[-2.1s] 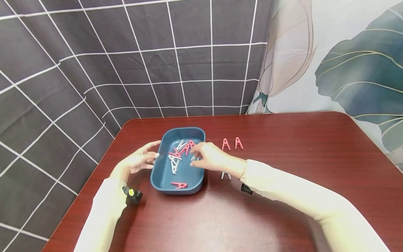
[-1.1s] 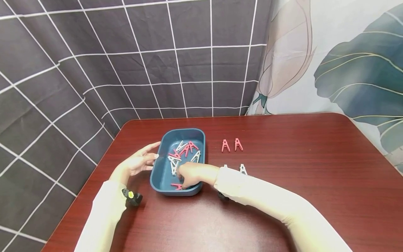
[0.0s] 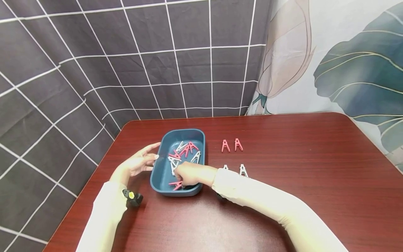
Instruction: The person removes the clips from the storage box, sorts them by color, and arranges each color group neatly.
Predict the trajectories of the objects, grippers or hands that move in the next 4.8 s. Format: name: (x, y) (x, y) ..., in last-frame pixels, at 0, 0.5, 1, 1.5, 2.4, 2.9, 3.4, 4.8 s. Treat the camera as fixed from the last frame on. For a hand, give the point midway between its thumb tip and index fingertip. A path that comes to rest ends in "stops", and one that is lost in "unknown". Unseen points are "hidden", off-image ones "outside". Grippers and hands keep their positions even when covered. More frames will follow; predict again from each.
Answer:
red plastic clip: (176, 185) (174, 185) (174, 178) (180, 168) (218, 141) (239, 136) (248, 141) (251, 145)
right hand: (184, 184) (181, 185) (178, 178) (184, 166) (218, 133) (240, 127) (250, 132) (254, 136)

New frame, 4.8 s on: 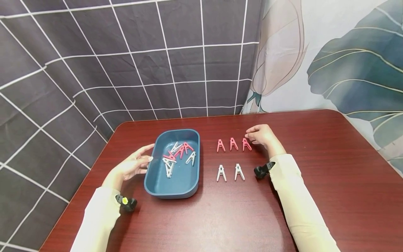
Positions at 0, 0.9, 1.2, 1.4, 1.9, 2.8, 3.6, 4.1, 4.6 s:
white plastic clip: (191, 158) (191, 158) (191, 158) (191, 158) (191, 158) (191, 158) (184, 158) (181, 159) (180, 157)
right hand: (249, 135) (219, 131) (202, 138) (194, 142) (188, 153) (191, 154) (191, 156) (189, 159) (187, 157)

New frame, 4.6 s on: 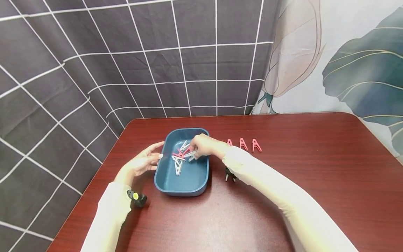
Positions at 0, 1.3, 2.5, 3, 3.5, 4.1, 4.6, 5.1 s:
white plastic clip: (191, 155) (202, 152) (241, 158) (254, 162) (261, 167) (264, 171) stops
right hand: (196, 156) (205, 152) (242, 158) (256, 161) (264, 164) (267, 170) stops

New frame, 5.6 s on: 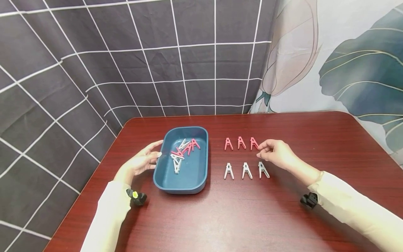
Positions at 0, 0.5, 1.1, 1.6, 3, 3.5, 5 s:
white plastic clip: (177, 165) (177, 165) (177, 165) (177, 165) hidden hidden (173, 155)
right hand: (263, 153) (244, 144) (214, 141) (194, 149) (176, 172) (178, 172) (172, 158)

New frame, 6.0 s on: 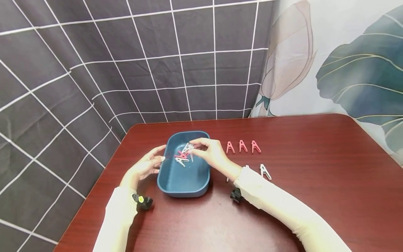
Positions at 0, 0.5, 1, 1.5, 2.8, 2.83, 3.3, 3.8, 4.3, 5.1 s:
white plastic clip: (190, 151) (206, 150) (225, 155) (248, 159) (279, 170) stops
right hand: (192, 149) (208, 147) (228, 153) (252, 157) (282, 166) (282, 167) (282, 167) (281, 167) (282, 168) (266, 155)

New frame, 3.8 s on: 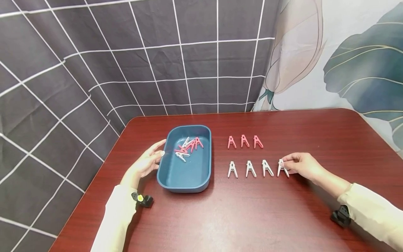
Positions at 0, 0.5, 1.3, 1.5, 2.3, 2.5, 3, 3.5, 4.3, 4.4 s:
right hand: (284, 164) (285, 164) (269, 152) (263, 149) (224, 131) (215, 130) (202, 133) (197, 134) (196, 141) (196, 142)

